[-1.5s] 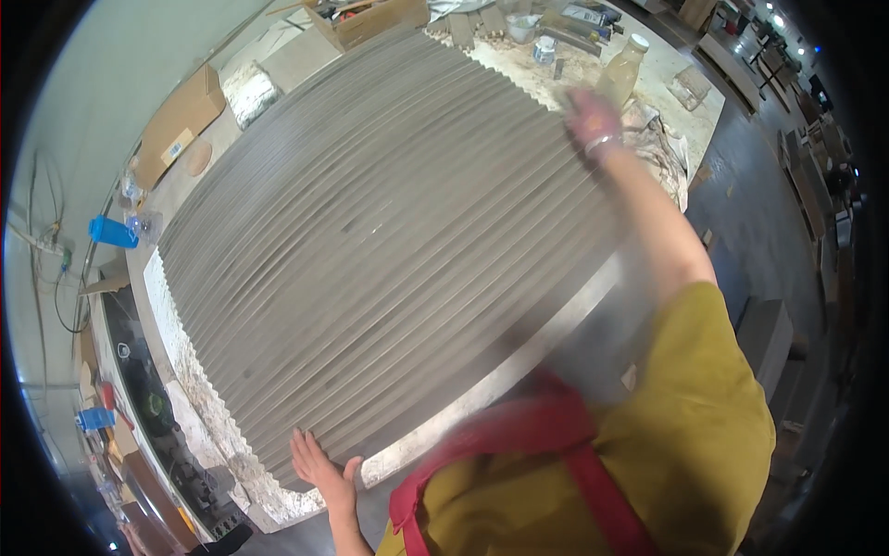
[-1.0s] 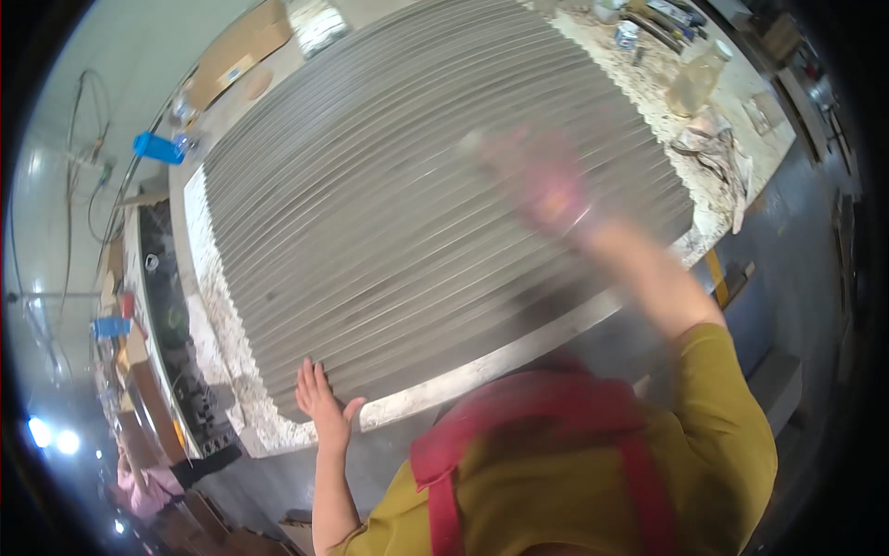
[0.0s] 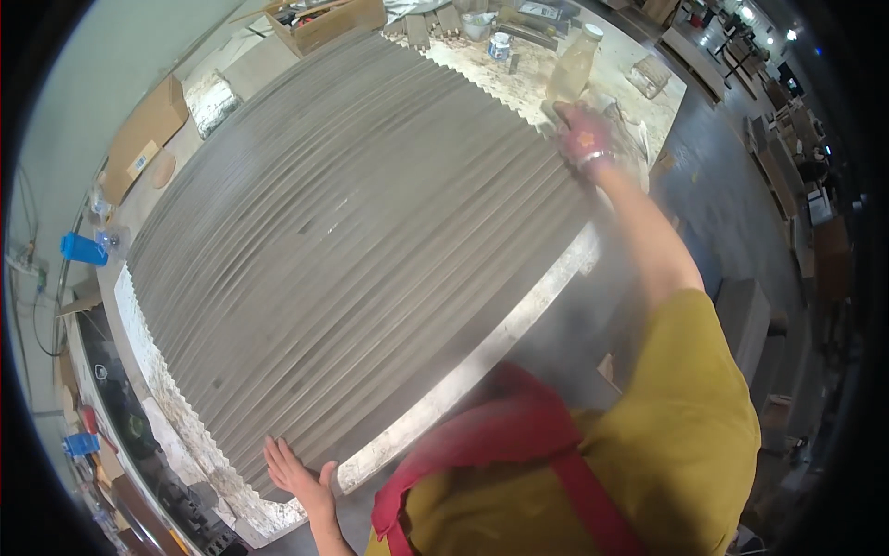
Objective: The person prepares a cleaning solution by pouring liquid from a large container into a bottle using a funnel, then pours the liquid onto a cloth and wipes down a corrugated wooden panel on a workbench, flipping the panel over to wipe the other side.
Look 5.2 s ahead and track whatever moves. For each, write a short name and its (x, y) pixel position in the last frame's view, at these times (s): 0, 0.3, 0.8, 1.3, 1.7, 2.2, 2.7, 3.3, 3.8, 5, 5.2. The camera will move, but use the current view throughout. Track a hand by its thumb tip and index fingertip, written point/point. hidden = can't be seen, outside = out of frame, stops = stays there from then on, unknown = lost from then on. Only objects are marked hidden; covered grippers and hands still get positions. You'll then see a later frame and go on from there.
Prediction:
small gray sanding block: (554, 115) (549, 113) (328, 338) (328, 341) (564, 153) (569, 130) (447, 253) (594, 152) (556, 173) (559, 210) (436, 327)
left hand: (336, 461)/(277, 441) (336, 464)/(277, 445) (339, 461)/(281, 444) (322, 471)/(262, 453) (317, 476)/(259, 455) (319, 475)/(257, 459) (319, 475)/(260, 459) (315, 473)/(257, 454) (314, 477)/(255, 459) (315, 471)/(263, 453) (312, 471)/(261, 455)
right hand: (552, 116)/(555, 109) (548, 124)/(543, 106) (370, 337)/(345, 329) (374, 352)/(347, 337) (560, 175)/(547, 156) (574, 131)/(570, 119) (466, 286)/(436, 270) (594, 167)/(587, 144) (570, 205)/(558, 184) (569, 227)/(570, 200) (472, 343)/(445, 330)

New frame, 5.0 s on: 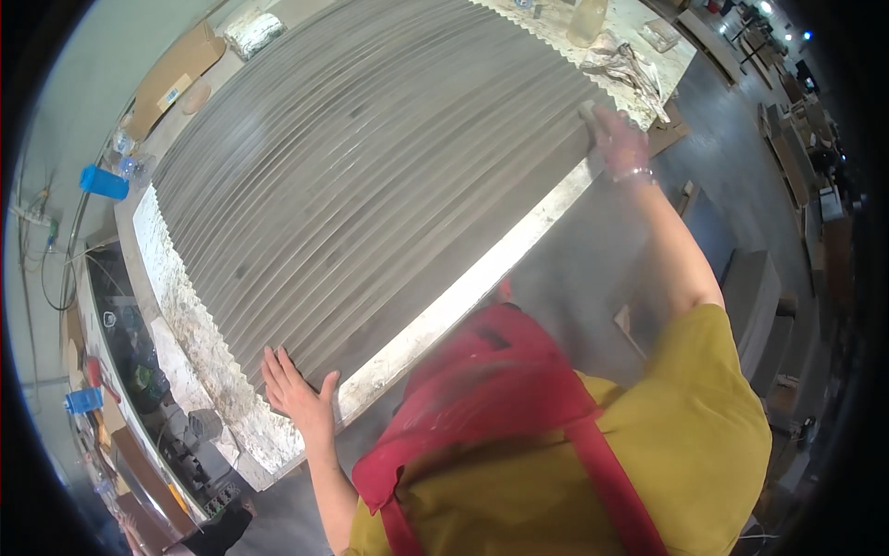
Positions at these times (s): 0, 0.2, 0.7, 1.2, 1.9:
small gray sanding block: (589, 114) (480, 202) (405, 250) (419, 193) (289, 290)
left hand: (335, 378)/(280, 352) (332, 378)/(277, 355) (301, 398)/(244, 385) (307, 399)/(262, 390) (308, 398)/(264, 393)
right hand: (598, 129)/(598, 105) (514, 221)/(490, 203) (424, 266)/(406, 249) (438, 220)/(411, 201) (308, 292)/(293, 292)

